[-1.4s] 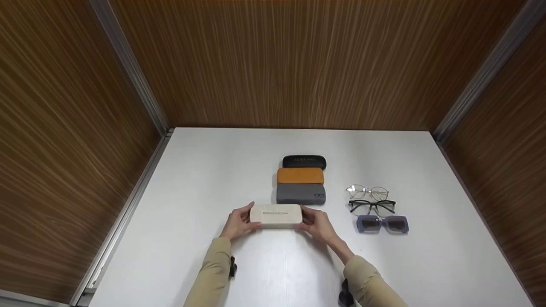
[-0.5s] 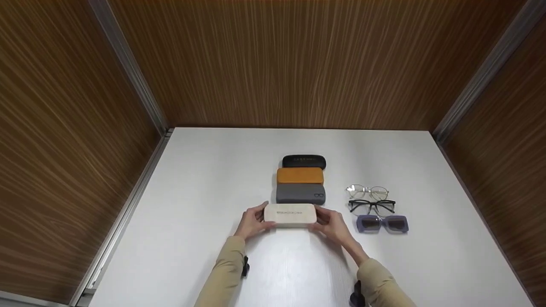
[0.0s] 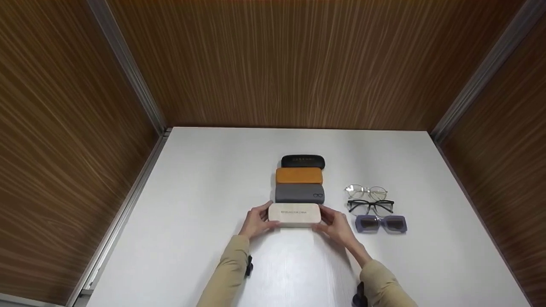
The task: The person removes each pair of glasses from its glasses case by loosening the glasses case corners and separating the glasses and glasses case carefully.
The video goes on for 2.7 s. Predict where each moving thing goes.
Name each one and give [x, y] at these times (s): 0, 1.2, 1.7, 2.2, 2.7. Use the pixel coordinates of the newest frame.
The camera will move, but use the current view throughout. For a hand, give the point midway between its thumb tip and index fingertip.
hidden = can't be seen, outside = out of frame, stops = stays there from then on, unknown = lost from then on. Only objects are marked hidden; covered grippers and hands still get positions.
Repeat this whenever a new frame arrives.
left hand: [281, 210] [289, 217] stops

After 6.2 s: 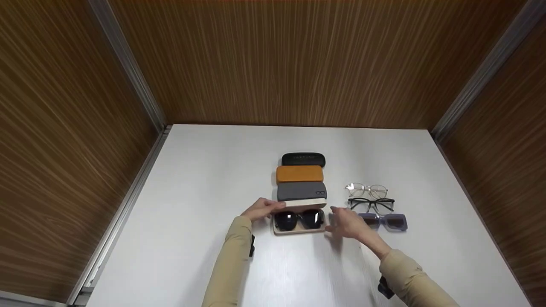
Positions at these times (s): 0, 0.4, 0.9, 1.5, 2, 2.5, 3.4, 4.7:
black sunglasses: [299, 220] [299, 220] [299, 220] [299, 220] [299, 221] [299, 221] [299, 221] [314, 224]
right hand: [333, 216] [331, 221] [318, 222] [302, 217] [302, 218] [305, 217] [306, 215] [322, 220]

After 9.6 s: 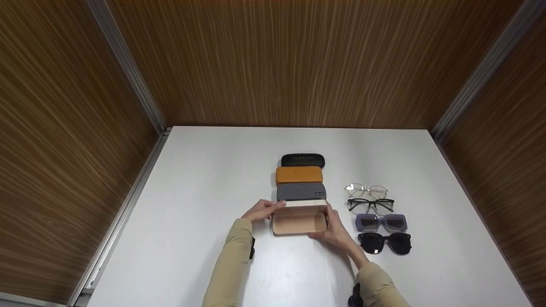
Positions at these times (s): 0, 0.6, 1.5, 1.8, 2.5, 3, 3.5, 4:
left hand: [288, 206] [288, 210] [291, 209] [291, 211] [291, 214] stops

